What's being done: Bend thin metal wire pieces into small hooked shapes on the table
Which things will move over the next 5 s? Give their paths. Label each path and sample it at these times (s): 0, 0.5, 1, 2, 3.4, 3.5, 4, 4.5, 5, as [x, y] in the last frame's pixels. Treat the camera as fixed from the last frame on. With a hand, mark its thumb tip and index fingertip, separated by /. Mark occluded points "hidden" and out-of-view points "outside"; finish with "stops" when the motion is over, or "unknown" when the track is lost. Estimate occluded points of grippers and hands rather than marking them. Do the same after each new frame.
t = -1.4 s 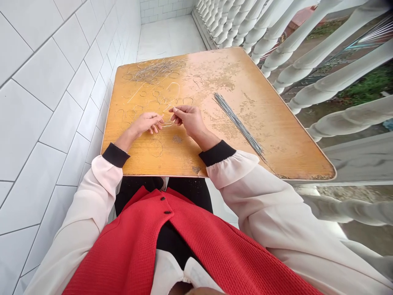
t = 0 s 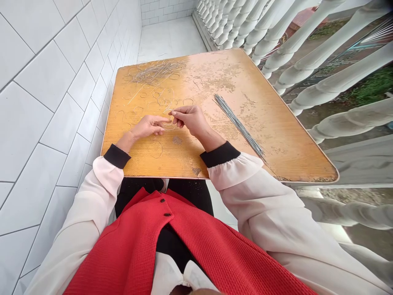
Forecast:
thin wire piece bent into a hook: [170, 125] [165, 116] [161, 116] [159, 111] [160, 121] [160, 120] [152, 94] [150, 93] [158, 101]
left hand: [161, 130]/[169, 124] [166, 110]/[164, 115] [159, 107]/[159, 112] [155, 107]/[156, 112] [159, 108]/[158, 114] [159, 107]/[158, 114] [154, 102]/[153, 108] [152, 100]/[152, 107] [156, 105]/[158, 111]
right hand: [168, 113]/[169, 116] [162, 118]/[164, 123] [161, 119]/[163, 122] [164, 125]/[159, 122] [161, 127]/[158, 129] [160, 126]/[158, 129] [159, 125]/[157, 125] [158, 125]/[157, 122] [164, 117]/[166, 119]

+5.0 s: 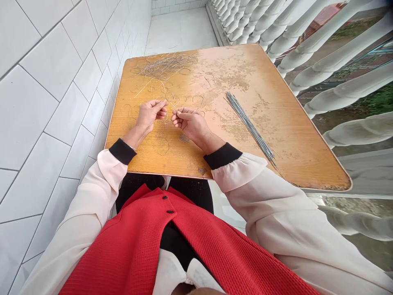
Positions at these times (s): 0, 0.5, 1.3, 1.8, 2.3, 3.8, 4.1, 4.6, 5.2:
thin wire piece bent into a hook: [166, 95] [169, 109] [184, 110] [185, 109] [181, 110] [174, 118] [184, 121] [176, 141] [179, 149]
left hand: [164, 100]/[166, 106] [169, 100]/[167, 108] [174, 114]/[178, 114] [172, 111]/[177, 113] [174, 111]/[174, 118] [165, 104]/[165, 107] [156, 100]/[157, 102] [157, 101]/[159, 103] [146, 87]/[146, 87]
right hand: [172, 112]/[174, 115] [171, 106]/[172, 116] [188, 98]/[187, 99] [190, 99]/[187, 100] [183, 101]/[182, 105] [180, 112]/[181, 118] [194, 125]/[192, 131] [184, 133]/[181, 134] [206, 133]/[201, 137]

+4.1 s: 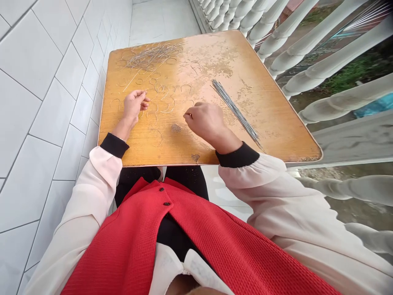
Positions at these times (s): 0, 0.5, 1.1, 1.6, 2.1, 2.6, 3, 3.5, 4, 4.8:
thin wire piece bent into a hook: [174, 112] [168, 132] [172, 140] [172, 140] [174, 144] [171, 143] stops
left hand: [145, 93]/[146, 95] [147, 94]/[149, 97] [134, 81]/[134, 81] [145, 106]/[146, 104] [167, 143]/[165, 147] [164, 140]/[165, 144] [156, 125]/[158, 126] [148, 102]/[147, 105] [130, 71]/[127, 68] [123, 98]/[122, 90]
right hand: [184, 115]/[183, 121] [175, 125]/[173, 126] [196, 123]/[192, 127] [195, 112]/[191, 119] [181, 143]/[176, 147] [177, 144]/[176, 149] [187, 135]/[181, 140] [195, 139]/[191, 143] [246, 100]/[238, 98] [188, 77]/[183, 76]

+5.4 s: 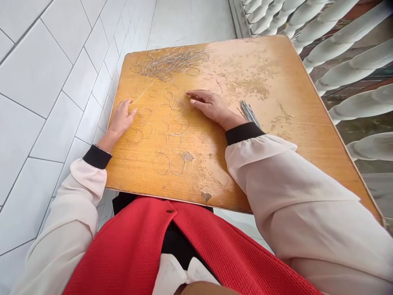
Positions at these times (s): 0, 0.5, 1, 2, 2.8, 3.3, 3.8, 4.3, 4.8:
bunch of curved wire hooks: [166, 121] [166, 121] [166, 121] [168, 128] [173, 117] [178, 97] [172, 92] [175, 99] [182, 76]
left hand: [136, 110]/[135, 102] [129, 122]/[132, 113] [116, 107]/[117, 93] [141, 108]/[145, 105] [157, 150]/[157, 129] [179, 110]/[176, 96] [164, 49]/[169, 59] [141, 95]/[146, 100] [152, 106]/[154, 106]
right hand: [190, 102]/[185, 97] [176, 117]/[170, 109] [230, 76]/[219, 62] [162, 173]/[154, 165] [168, 163]/[159, 147] [183, 110]/[177, 100] [194, 85]/[192, 77] [162, 119]/[156, 113] [205, 53]/[199, 52]

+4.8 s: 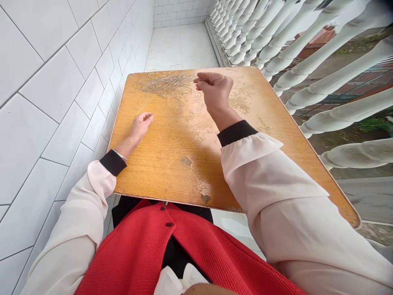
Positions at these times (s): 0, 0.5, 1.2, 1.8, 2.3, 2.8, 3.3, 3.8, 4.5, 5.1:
bunch of curved wire hooks: [178, 93] [175, 96] [169, 93] [181, 94] stops
single straight thin wire: [146, 105] [146, 105] [146, 105] [145, 104] [148, 134] [162, 169] [164, 176] [179, 163] [180, 148] [172, 145]
left hand: [152, 117]/[155, 116] [155, 125]/[158, 122] [137, 113]/[142, 113] [136, 115]/[142, 118] [140, 136]/[144, 139] [150, 160]/[150, 162] [150, 159]/[153, 160] [161, 141]/[163, 142] [162, 134]/[165, 136] [164, 137]/[171, 133]
right hand: [197, 76]/[191, 75] [173, 118]/[174, 116] [166, 91]/[164, 95] [150, 104]/[149, 107] [154, 136]/[152, 136] [170, 160]/[166, 160] [172, 159]/[165, 159] [184, 139]/[175, 135] [181, 145]/[177, 138] [184, 144]/[175, 142]

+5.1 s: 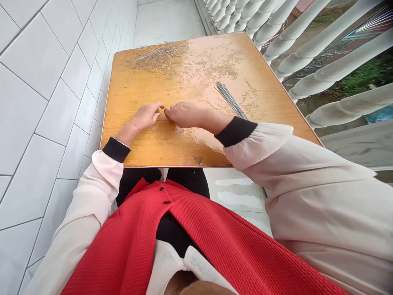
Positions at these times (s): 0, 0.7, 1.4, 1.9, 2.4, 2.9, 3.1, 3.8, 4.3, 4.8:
single straight thin wire: [163, 113] [177, 119] [173, 142] [178, 120] [181, 113] [160, 90] [162, 94] [160, 91] [159, 99] [153, 92]
left hand: [157, 114]/[163, 110] [161, 117]/[163, 122] [160, 137]/[161, 141] [174, 121]/[179, 124] [179, 104]/[179, 102] [157, 95]/[159, 97] [159, 96]/[161, 100] [145, 96]/[149, 100] [141, 101]/[146, 105] [140, 97]/[143, 101]
right hand: [176, 118]/[167, 118] [190, 119]/[186, 118] [180, 155]/[180, 145] [189, 118]/[175, 114] [170, 69]/[162, 65] [169, 86]/[168, 85] [165, 86]/[164, 94] [170, 94]/[170, 97] [176, 98]/[168, 102] [170, 103]/[168, 101]

